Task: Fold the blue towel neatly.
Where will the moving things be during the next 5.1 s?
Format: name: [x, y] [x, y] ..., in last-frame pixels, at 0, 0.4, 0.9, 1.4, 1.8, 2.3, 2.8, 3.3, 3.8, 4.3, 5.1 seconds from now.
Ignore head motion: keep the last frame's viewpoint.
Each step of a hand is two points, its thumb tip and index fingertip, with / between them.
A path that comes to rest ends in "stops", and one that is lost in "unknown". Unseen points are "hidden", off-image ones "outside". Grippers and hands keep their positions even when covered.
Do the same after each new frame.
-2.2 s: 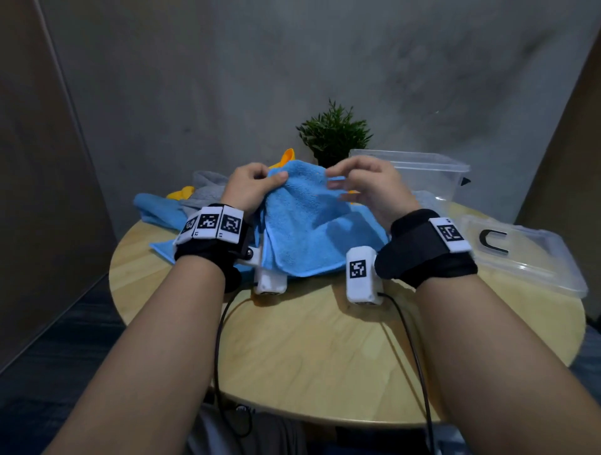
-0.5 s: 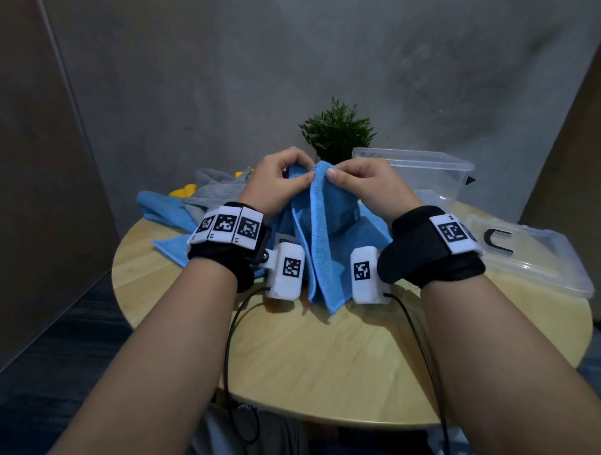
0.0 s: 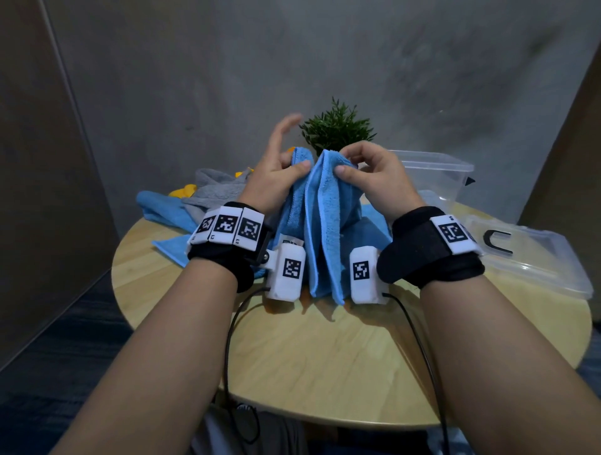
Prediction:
blue towel: [327, 220] [326, 221] [323, 197] [327, 187] [331, 202] [317, 194] [329, 197] [331, 219] [335, 161] [326, 174] [331, 196]
left hand: [310, 160]/[306, 124] [314, 161]/[312, 159] [290, 136]/[297, 125] [268, 137]/[272, 130] [293, 162]/[283, 125] [293, 134]/[295, 140] [276, 148]/[275, 162] [285, 201]/[255, 163] [272, 179]/[272, 137] [274, 148]/[264, 159] [283, 165]/[281, 160]
right hand: [334, 169]/[337, 161] [327, 172]/[319, 156] [351, 157]/[359, 176] [389, 148]/[390, 121] [366, 139]/[375, 107] [335, 205]/[335, 166] [374, 159]/[371, 161] [363, 193]/[378, 179] [390, 163]/[392, 128] [382, 148]/[381, 163] [375, 161]/[384, 160]

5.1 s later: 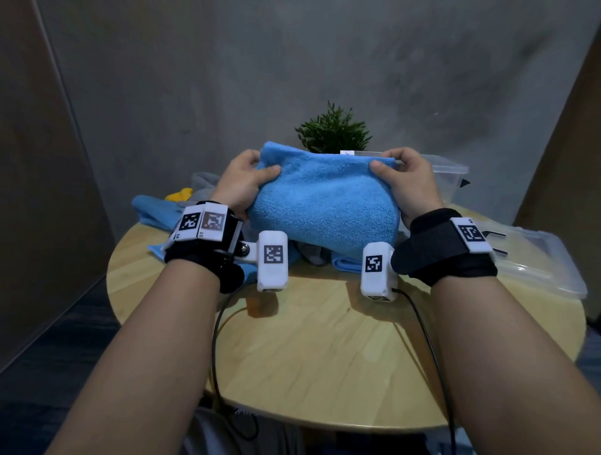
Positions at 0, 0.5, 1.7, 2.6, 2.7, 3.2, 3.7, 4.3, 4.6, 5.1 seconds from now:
blue towel: [327, 199] [324, 191] [327, 209] [332, 197] [339, 195] [329, 191] [322, 203] [326, 177] [325, 168] [328, 163]
left hand: [278, 169]/[277, 163] [277, 156]/[277, 150] [284, 203]/[275, 175] [279, 177]/[273, 147] [277, 183]/[283, 154] [281, 167]/[291, 167] [266, 167]/[271, 164] [269, 175]/[271, 137] [264, 165]/[260, 122] [266, 147]/[264, 132]
right hand: [370, 164]/[379, 163] [381, 157]/[386, 148] [367, 202]/[364, 180] [382, 181]/[383, 154] [387, 176]/[389, 161] [373, 184]/[370, 169] [378, 176]/[368, 184] [375, 191]/[373, 156] [377, 169]/[382, 143] [378, 159]/[392, 147]

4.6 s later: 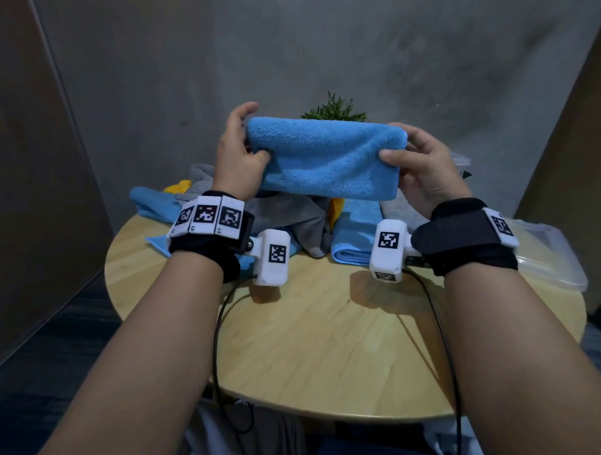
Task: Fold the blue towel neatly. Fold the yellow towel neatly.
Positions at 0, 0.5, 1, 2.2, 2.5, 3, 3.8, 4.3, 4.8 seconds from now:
blue towel: [326, 158] [329, 152] [324, 164] [369, 210] [363, 210] [356, 210] stops
yellow towel: [289, 149] [289, 149] [289, 149] [289, 149] [289, 149] [289, 149] [335, 160] [355, 145] [372, 146]
left hand: [264, 155]/[259, 111] [265, 137]/[263, 121] [259, 126]/[257, 109] [352, 209]/[335, 197] [345, 213]/[341, 207] [318, 192]/[334, 184] [334, 146]/[335, 129] [324, 163]/[307, 151] [287, 160]/[293, 142]
right hand: [378, 159]/[383, 133] [379, 149]/[393, 137] [372, 174]/[376, 129] [360, 207]/[380, 192] [359, 210]/[372, 200] [353, 215]/[341, 187] [327, 210]/[351, 172] [379, 135]/[360, 136] [444, 149]/[415, 140]

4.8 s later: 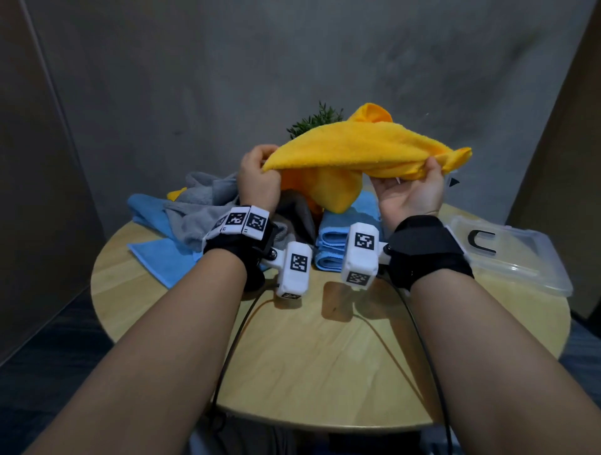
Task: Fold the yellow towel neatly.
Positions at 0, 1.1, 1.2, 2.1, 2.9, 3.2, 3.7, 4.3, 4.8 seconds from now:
yellow towel: [357, 155] [344, 187] [348, 188] [309, 200] [323, 187] [321, 183] [326, 192] [329, 186] [314, 185]
left hand: [275, 169]/[281, 152] [305, 185]/[296, 170] [313, 195]/[290, 173] [245, 142]/[249, 139] [233, 147]/[233, 142] [202, 129]/[226, 155] [222, 117]/[248, 147] [242, 133]/[251, 138] [246, 119]/[237, 107]
right hand: [428, 158]/[401, 149] [370, 170]/[369, 160] [369, 171]/[363, 157] [341, 189]/[350, 184] [405, 183]/[421, 164] [427, 197]/[445, 171] [429, 191]/[428, 178] [458, 149]/[435, 174] [419, 185]/[445, 169]

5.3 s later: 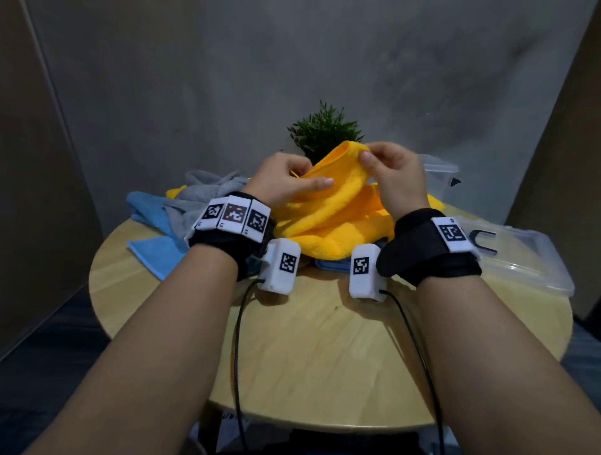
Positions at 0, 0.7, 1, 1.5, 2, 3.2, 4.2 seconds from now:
yellow towel: [340, 205] [347, 198] [345, 192] [351, 194] [342, 190] [348, 149] [366, 167]
left hand: [336, 182]/[312, 190] [309, 182]/[308, 163] [293, 160]/[292, 165] [305, 154]/[313, 155] [292, 143]/[289, 138] [277, 145]/[282, 137] [261, 155]/[267, 124]
right hand: [363, 150]/[358, 150] [371, 156]/[366, 144] [374, 153]/[381, 132] [376, 147]/[394, 147] [395, 135]/[394, 154] [397, 100]/[407, 98] [454, 151]/[453, 153]

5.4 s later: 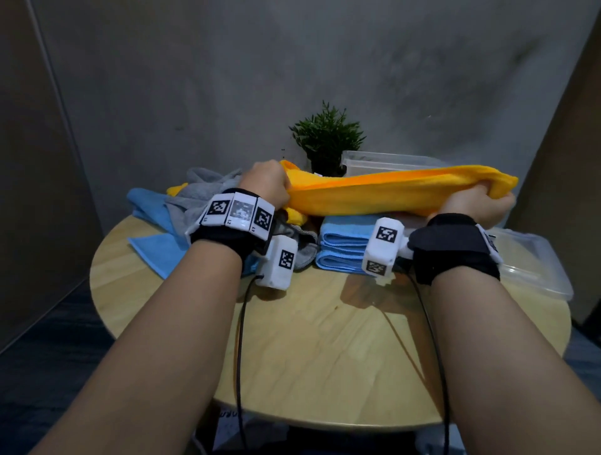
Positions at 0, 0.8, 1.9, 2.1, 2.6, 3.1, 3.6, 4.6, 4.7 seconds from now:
yellow towel: [385, 190] [361, 179] [352, 174] [343, 132] [330, 175] [335, 211] stops
left hand: [279, 192]/[283, 198] [247, 138]/[254, 140] [217, 123]/[225, 118] [235, 109]/[234, 102] [199, 136]/[201, 117] [252, 121]/[258, 107] [329, 159]/[333, 148] [327, 163]/[328, 152] [327, 168]/[328, 155]
right hand: [493, 180]/[492, 180] [485, 198]/[492, 183] [462, 169]/[463, 156] [466, 170]/[479, 149] [459, 191]/[454, 166] [422, 162]/[421, 146] [358, 152]/[353, 156] [370, 144]/[348, 163] [365, 158]/[346, 165]

